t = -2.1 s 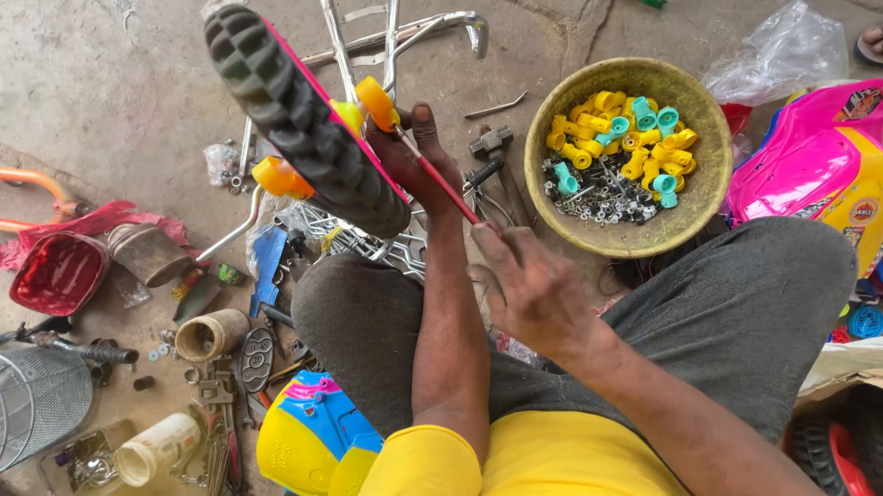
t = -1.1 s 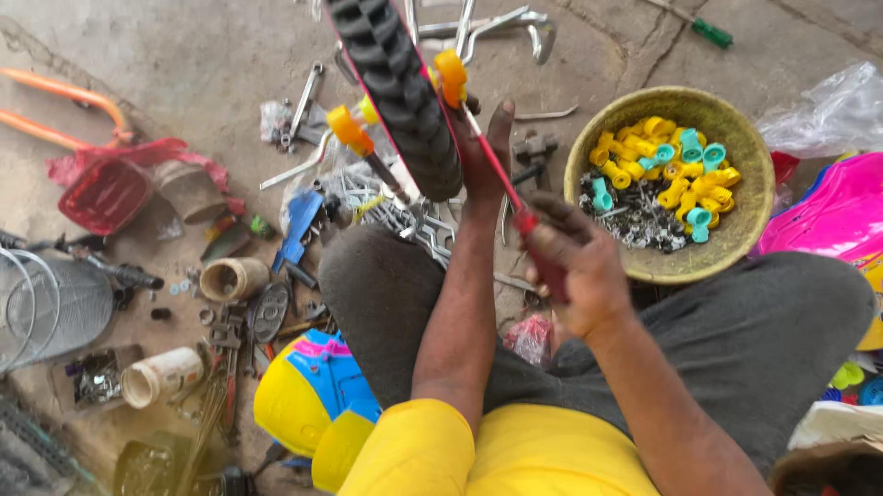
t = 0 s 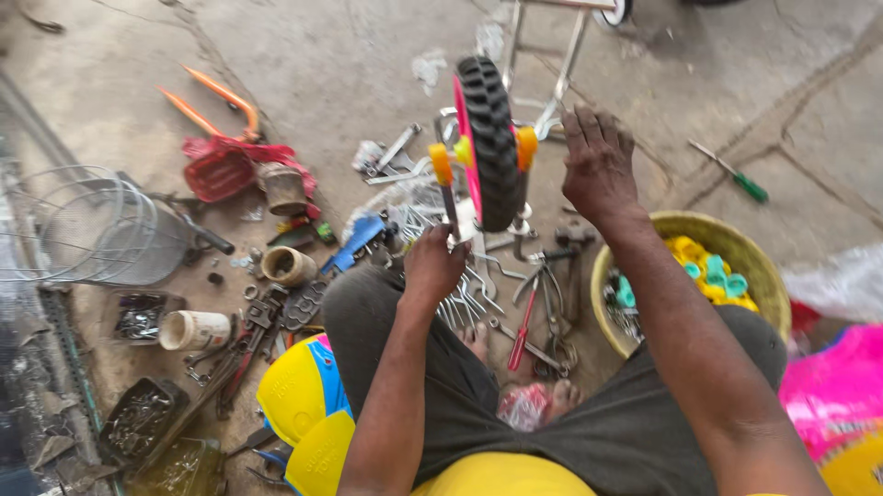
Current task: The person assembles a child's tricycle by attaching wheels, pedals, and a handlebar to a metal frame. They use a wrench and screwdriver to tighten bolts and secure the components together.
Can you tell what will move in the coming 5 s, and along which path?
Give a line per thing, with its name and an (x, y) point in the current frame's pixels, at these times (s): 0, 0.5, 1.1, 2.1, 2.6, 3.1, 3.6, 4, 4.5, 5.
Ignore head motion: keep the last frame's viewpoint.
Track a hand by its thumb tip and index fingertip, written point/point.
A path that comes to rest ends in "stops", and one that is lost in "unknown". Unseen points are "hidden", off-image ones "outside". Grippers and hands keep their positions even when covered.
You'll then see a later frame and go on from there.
tricycle frame with pink and black wheel: (487, 143) (489, 145) (489, 152) (477, 139) (494, 150) (497, 134) (504, 165) (510, 153) (579, 113) (548, 168)
left hand: (462, 243)/(448, 229) (459, 197)/(450, 191) (458, 203)/(449, 199) (453, 192)/(446, 182) (433, 156)/(420, 137) (399, 135)/(430, 136) (438, 110)/(465, 116) (455, 129)/(471, 121) (624, 197)/(635, 167) outside
right hand: (569, 160)/(568, 117) (572, 148)/(574, 147) (578, 130)/(566, 140) (546, 241)/(543, 214) (602, 142)/(585, 134) (615, 112)/(596, 110) (637, 140)/(616, 135) (638, 175)/(629, 165) (860, 199)/(853, 203) outside

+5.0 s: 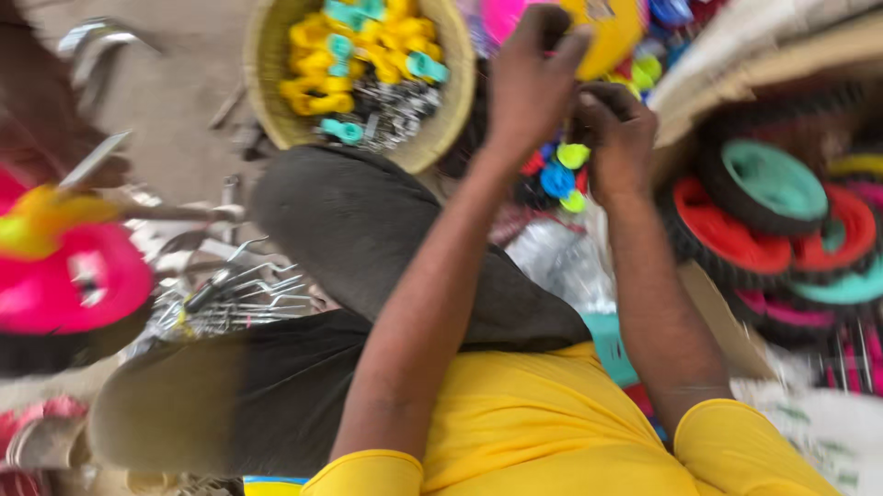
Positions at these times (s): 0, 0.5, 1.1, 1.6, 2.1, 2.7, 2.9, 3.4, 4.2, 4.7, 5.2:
red pedal: (533, 161) (533, 161) (489, 191) (471, 191) stops
pink and yellow plastic body panels: (573, 28) (573, 28) (573, 28) (543, 26) outside (553, 13) stops
lime green plastic caps: hidden hidden hidden hidden (542, 131) (541, 174) (525, 195) (518, 192) stops
left hand: (579, 29)/(561, 19) (542, 48)/(531, 46) (446, 48)/(442, 51) (463, 35)/(457, 36) (470, 30)/(464, 30) (449, 25)/(448, 26) (432, 26)/(429, 28) (390, 43)/(388, 47) (407, 51)/(406, 51) (402, 44)/(402, 46) (454, 42)/(454, 41)
right hand: (586, 100)/(581, 94) (538, 178)/(551, 157) (501, 197)/(501, 184) (539, 89)/(556, 84) (556, 44)/(564, 26) (508, 216)/(518, 189) (510, 224)/(510, 217) (464, 134)/(475, 123) (454, 190)/(450, 182) (575, 135)/(583, 122) (513, 185)/(524, 161)

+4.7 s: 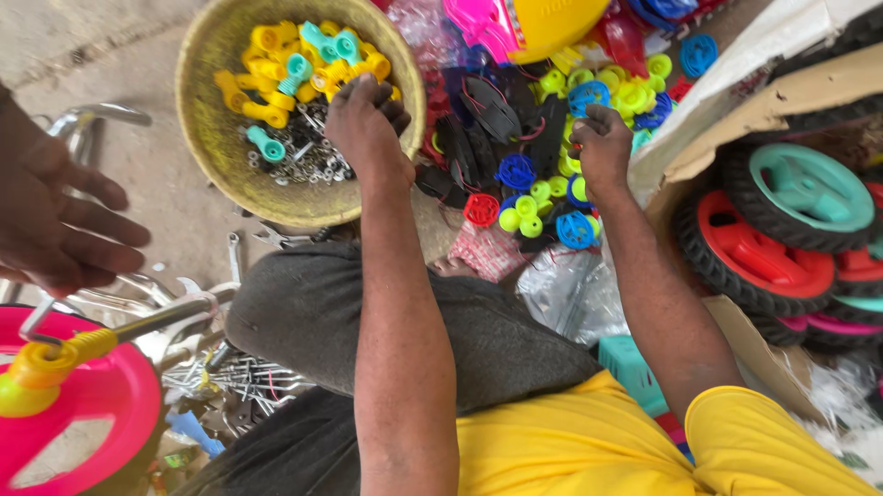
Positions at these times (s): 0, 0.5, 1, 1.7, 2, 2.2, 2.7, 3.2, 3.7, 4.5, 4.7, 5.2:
tricycle frame with pink and black wheel: (62, 400) (62, 400) (62, 400) (62, 400) (62, 400) (62, 400) (62, 400) (62, 400) (62, 400) outside (6, 358) (3, 374)
pink pedal: hidden hidden hidden hidden hidden hidden hidden hidden hidden (560, 76) (395, 53) (239, 246)
pink pedal: hidden hidden hidden hidden hidden hidden hidden hidden hidden hidden (433, 39) (268, 241)
sack-covered cardboard box of wheels: (773, 207) (773, 207) (773, 207) (856, 222) (599, 246) stops
left hand: (365, 75)/(366, 76) (419, 62)/(420, 61) (469, 81)/(464, 79) (487, 86)/(481, 80) (511, 89)/(505, 82) (505, 84)/(499, 77) (517, 84)/(507, 78) (513, 83)/(503, 79) (514, 68)/(502, 65) outside (57, 406)/outside (52, 437)/outside
right hand: (578, 128)/(586, 112) (518, 189)/(526, 161) (518, 179)/(520, 157) (734, 147)/(744, 136) (614, 162)/(633, 140) (606, 172)/(628, 139) (588, 196)/(580, 179) (631, 148)/(636, 136) (622, 150)/(630, 150) (548, 91)/(569, 80) (391, 67)/(407, 42) (242, 200)/(232, 221)

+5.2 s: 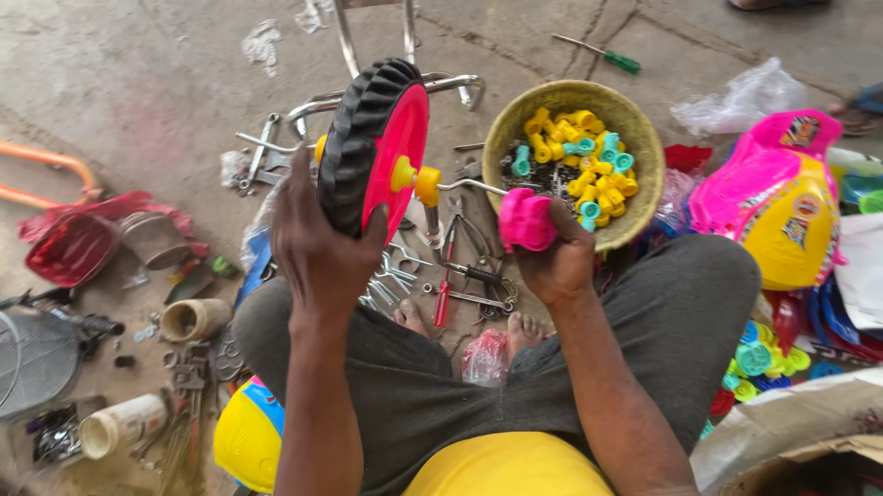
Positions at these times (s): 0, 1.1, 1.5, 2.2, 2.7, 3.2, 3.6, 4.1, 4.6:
tricycle frame with pink and black wheel: (375, 152) (374, 163) (374, 163) (374, 163) (374, 163) (368, 176) (376, 176) (373, 174) (378, 169)
pink pedal: (526, 218) (496, 227) (500, 231) (489, 224) (524, 210) (531, 212) (503, 210) (500, 207) (507, 201)
pink pedal: (535, 231) hidden hidden hidden hidden (554, 257) stops
left hand: (373, 208)/(305, 165) (492, 237)/(486, 231) (502, 232)/(502, 228) (481, 231)/(487, 222) (519, 228)/(522, 211) (479, 188)/(487, 180) (467, 201)/(480, 185) (490, 198)/(493, 192) (499, 192)/(500, 182)
right hand: (563, 201)/(542, 204) (521, 245)/(517, 242) (523, 255)/(519, 255) (537, 248)/(541, 254) (543, 218)/(539, 210) (551, 211)/(548, 201) (517, 208)/(515, 202) (563, 240)/(553, 227) (563, 214)/(558, 201)

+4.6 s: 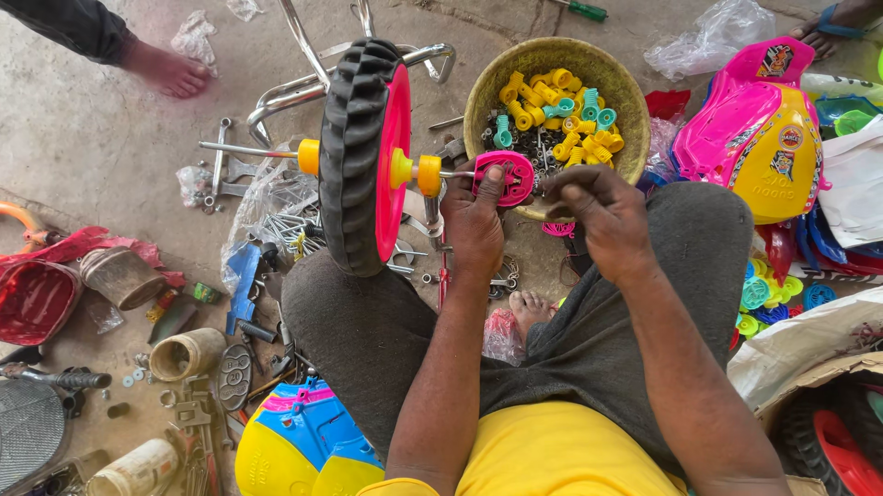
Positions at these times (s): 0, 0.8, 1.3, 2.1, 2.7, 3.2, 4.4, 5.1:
pink pedal: (504, 179) (481, 148) (467, 131) (466, 103) (467, 107) (466, 98) (479, 109) (498, 128)
right hand: (564, 189)/(558, 175) (535, 189)/(536, 179) (525, 186)/(533, 184) (516, 181)/(523, 185) (523, 182)/(533, 190) (514, 177)/(521, 176) (515, 181)/(524, 187) (514, 181)/(525, 192)

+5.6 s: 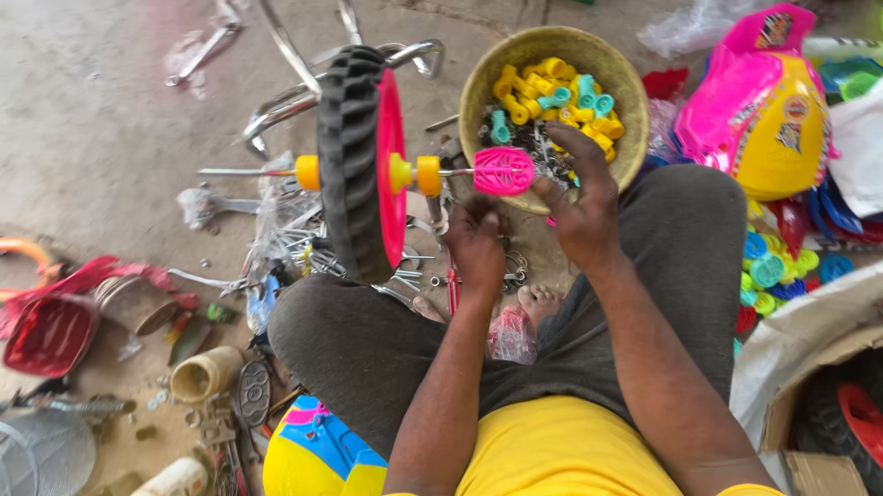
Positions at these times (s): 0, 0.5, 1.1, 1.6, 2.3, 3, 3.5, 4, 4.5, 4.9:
tricycle frame with pink and black wheel: (362, 165) (362, 165) (324, 189) (322, 132) (366, 123) (384, 131) stops
pink pedal: (552, 220) (552, 220) (552, 220) hidden hidden (483, 225) (491, 219) (492, 226) (510, 217) (501, 234)
left hand: (495, 210)/(492, 195) (347, 293)/(343, 285) (226, 184)/(254, 181) (316, 180)/(312, 186) (423, 188)/(380, 164) (477, 238)/(455, 239) (483, 203)/(497, 202) (492, 207)/(506, 208) (511, 228)/(504, 197) (494, 221)/(510, 253)
right hand: (536, 186)/(552, 149) (476, 235)/(483, 199) (393, 235)/(396, 221) (403, 155)/(402, 143) (521, 228)/(520, 220) (499, 234)/(500, 204) (511, 214)/(514, 214) (521, 213)/(522, 208) (552, 198)/(545, 202) (544, 211)/(543, 219)

